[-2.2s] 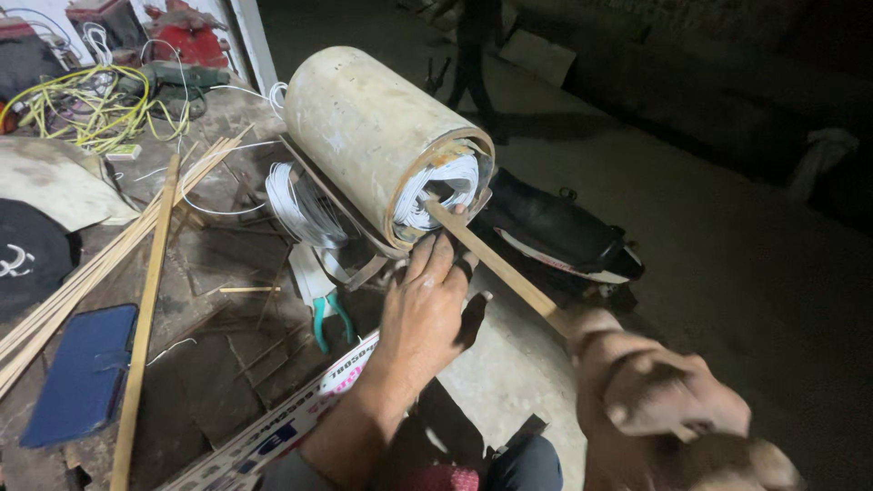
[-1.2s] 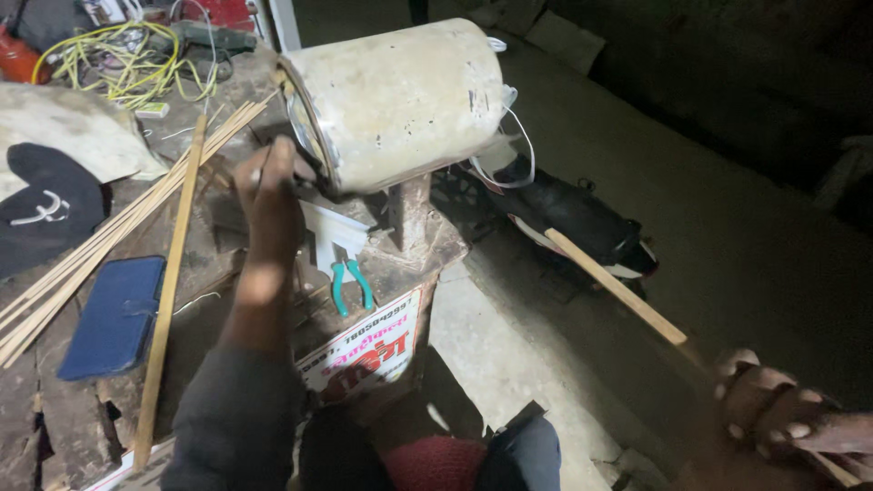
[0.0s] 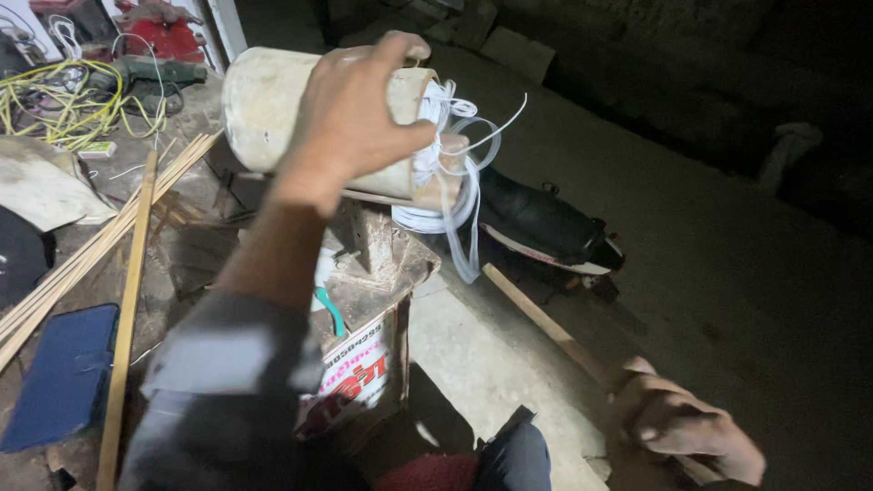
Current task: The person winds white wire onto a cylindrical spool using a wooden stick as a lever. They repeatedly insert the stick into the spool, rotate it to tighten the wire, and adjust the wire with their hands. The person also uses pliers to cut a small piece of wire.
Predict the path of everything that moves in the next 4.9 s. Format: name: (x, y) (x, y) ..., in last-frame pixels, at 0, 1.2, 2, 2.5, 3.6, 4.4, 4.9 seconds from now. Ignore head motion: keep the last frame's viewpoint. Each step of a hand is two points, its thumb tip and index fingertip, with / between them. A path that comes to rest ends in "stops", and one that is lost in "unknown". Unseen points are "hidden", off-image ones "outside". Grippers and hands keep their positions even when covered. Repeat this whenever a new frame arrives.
cream cylindrical motor stator with white windings: (327, 120) (370, 120) (369, 118) (367, 119) (366, 120) (357, 113) (355, 137)
flat wooden stick: (593, 366) (494, 269) (435, 286) (404, 302) (477, 329) (606, 388) hidden
left hand: (427, 123)/(415, 55) (387, 52)/(386, 69) (392, 50)/(389, 70) (392, 51)/(390, 71) (390, 46)/(390, 68) (389, 168)/(361, 73) (231, 266)/(190, 210)
right hand: (696, 464)/(659, 442) (673, 318)/(557, 322) (559, 395)/(507, 384) (468, 446)/(443, 416) (535, 363)/(572, 399) (645, 453)/(664, 462) (597, 459)/(590, 439)

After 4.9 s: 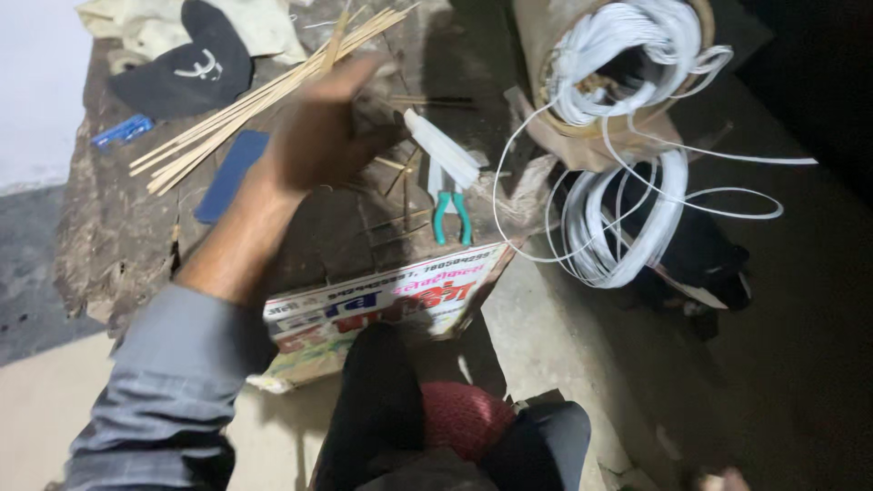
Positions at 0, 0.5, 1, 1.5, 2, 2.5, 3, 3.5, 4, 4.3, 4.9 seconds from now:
cream cylindrical motor stator with white windings: (614, 48) (614, 48) (614, 48) (614, 48) (614, 48) (614, 48) (614, 48) (614, 48) (614, 48) (598, 14) (610, 27)
flat wooden stick: hidden hidden hidden hidden hidden (480, 366) (397, 202) (378, 181) stops
small thin brown wooden wedge: hidden hidden hidden (357, 126) hidden hidden hidden hidden (527, 272) (519, 309) (604, 318)
left hand: (403, 136)/(388, 69) (386, 216)/(410, 194) (390, 189)/(395, 176) (365, 146)/(354, 131) (338, 159)/(332, 155) (347, 171)/(345, 149) (355, 165)/(366, 131) (392, 268)/(434, 206) (558, 119)/(564, 27) (569, 57)/outside (650, 93)/(657, 78)
right hand: (664, 467)/(664, 447) (542, 453)/(539, 441) (515, 442)/(529, 430) (512, 437)/(533, 427) (522, 434)/(522, 431) (550, 405)/(562, 374) (410, 250)/(396, 221) (423, 292)/(427, 236) (555, 303)/(565, 281) (549, 338)/(550, 314) (642, 360)/(655, 335)

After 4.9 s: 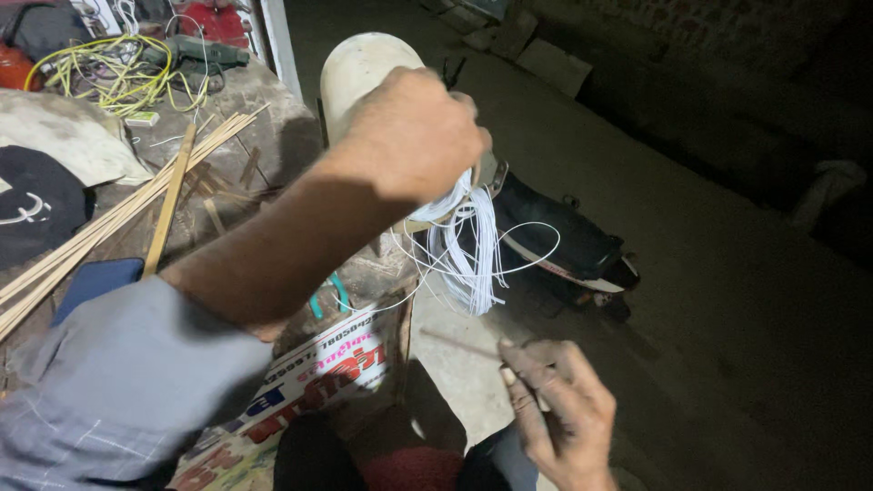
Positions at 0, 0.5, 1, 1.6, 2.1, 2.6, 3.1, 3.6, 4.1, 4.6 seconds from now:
cream cylindrical motor stator with white windings: (389, 109) (402, 126) (402, 126) (416, 123) (403, 127) (395, 124) stops
small thin brown wooden wedge: (467, 345) (501, 256) (521, 283) (522, 282) (467, 247) (482, 228) (441, 204) stops
left hand: (440, 151)/(444, 138) (444, 275)/(440, 253) (407, 282)/(374, 260) (431, 201)/(344, 154) (405, 208)/(333, 169) (470, 287)/(445, 254) (452, 278)/(430, 242) (451, 287)/(435, 267) (451, 292)/(434, 277) (504, 375)/(485, 341)
right hand: (508, 373)/(507, 347) (536, 303)/(542, 288) (562, 314)/(562, 295) (551, 334)/(564, 324) (494, 294)/(492, 285) (510, 270)/(513, 266) (481, 248)/(472, 238) (480, 263)/(456, 236) (479, 247)/(463, 227) (464, 230)/(511, 164)

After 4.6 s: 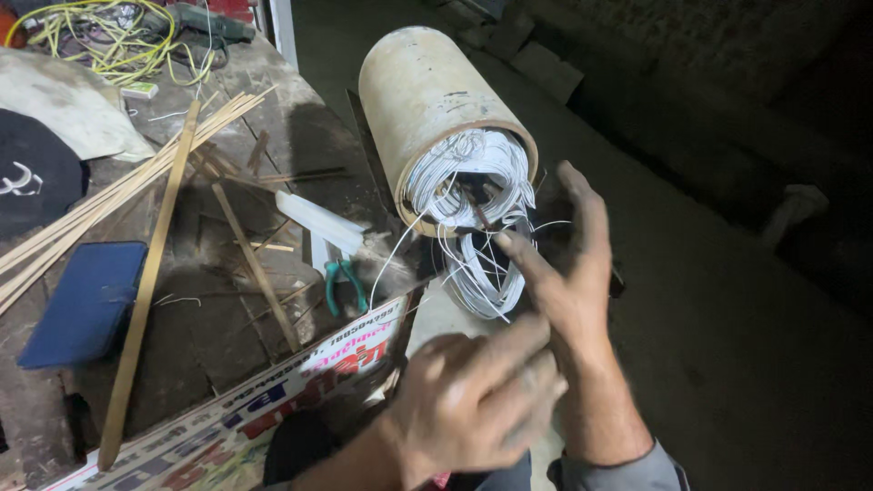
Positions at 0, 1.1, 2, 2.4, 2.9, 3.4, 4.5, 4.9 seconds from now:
cream cylindrical motor stator with white windings: (445, 125) (457, 123) (445, 144) (445, 144) (444, 125) (449, 123) (453, 130) (452, 130)
flat wooden stick: (254, 265) (251, 251) (613, 383) (597, 354) (540, 314) (549, 295) (616, 365) (581, 469)
left hand: (555, 391)/(539, 356) (296, 299)/(266, 288) (468, 355)/(463, 290) (530, 69)/(515, 34) (557, 118)/(517, 122) (558, 119)/(514, 119) (527, 117)/(498, 109) (430, 164)/(433, 124)
right hand: (501, 237)/(556, 174) (484, 194)/(542, 143) (810, 412)/(705, 369) (648, 381)/(595, 337) (608, 391)/(549, 368) (595, 327)/(546, 332) (628, 361)/(567, 341) (510, 438)/(517, 415)

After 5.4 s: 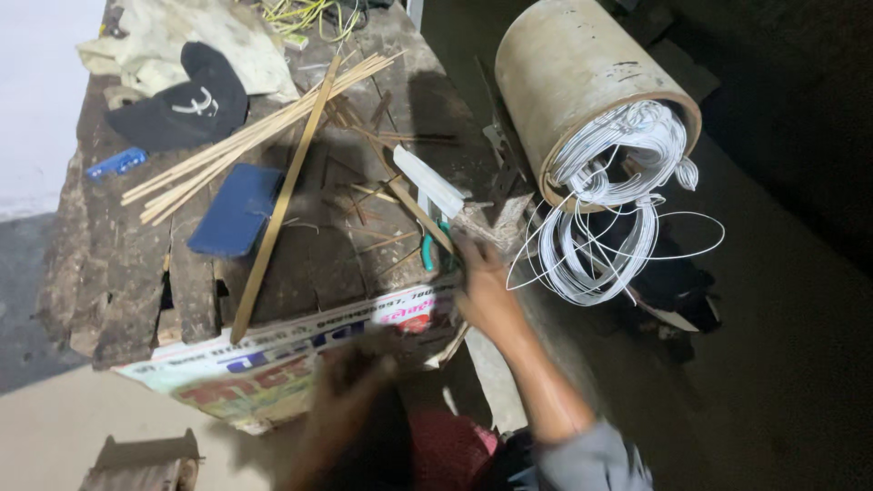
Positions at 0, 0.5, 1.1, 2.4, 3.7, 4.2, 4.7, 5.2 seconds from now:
flat wooden stick: (413, 207) (478, 179) stops
left hand: (391, 366)/(389, 350) (378, 403)/(377, 385) (489, 253)/(496, 235) (538, 271)/(538, 257) (560, 269)/(559, 226) (533, 279)/(535, 269) (511, 291)/(515, 282) (494, 291)/(502, 278)
right hand: (464, 277)/(459, 235) (420, 265)/(424, 235) (582, 271)/(595, 261) (577, 187)/(584, 164) (582, 238)/(586, 229) (576, 180)/(590, 168) (604, 205)/(613, 185) (583, 216)/(588, 192)

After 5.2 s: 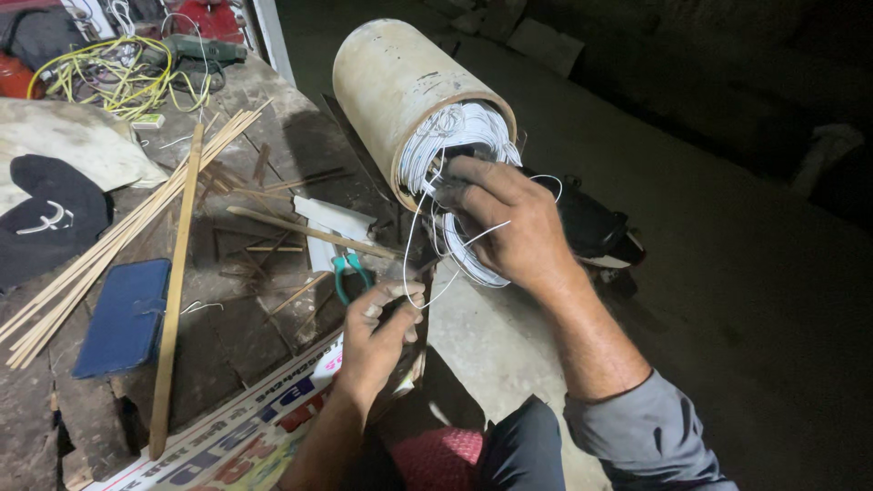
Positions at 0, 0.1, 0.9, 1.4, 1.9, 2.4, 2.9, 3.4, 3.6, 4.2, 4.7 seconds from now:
coil of white wire: (477, 248) (477, 248) (477, 248) (508, 237) (491, 240) (513, 222) (513, 222) (499, 238) (471, 236) (492, 233) (512, 225)
left hand: (418, 305)/(421, 291) (416, 301)/(417, 283) (429, 277)/(429, 256) (476, 264)/(473, 224) (458, 258)/(464, 229) (409, 250)/(411, 235) (416, 256)/(424, 241) (431, 249)/(435, 254) (414, 243)/(423, 251) (388, 207)/(401, 223) (390, 252)/(390, 243)
right hand: (458, 214)/(452, 193) (456, 220)/(452, 201) (487, 277)/(489, 253) (521, 235)/(501, 214) (506, 248)/(475, 226) (410, 339)/(433, 276) (457, 284)/(459, 253) (490, 225)/(506, 208) (461, 211)/(485, 197) (515, 255)/(529, 237) (468, 369)/(462, 267)

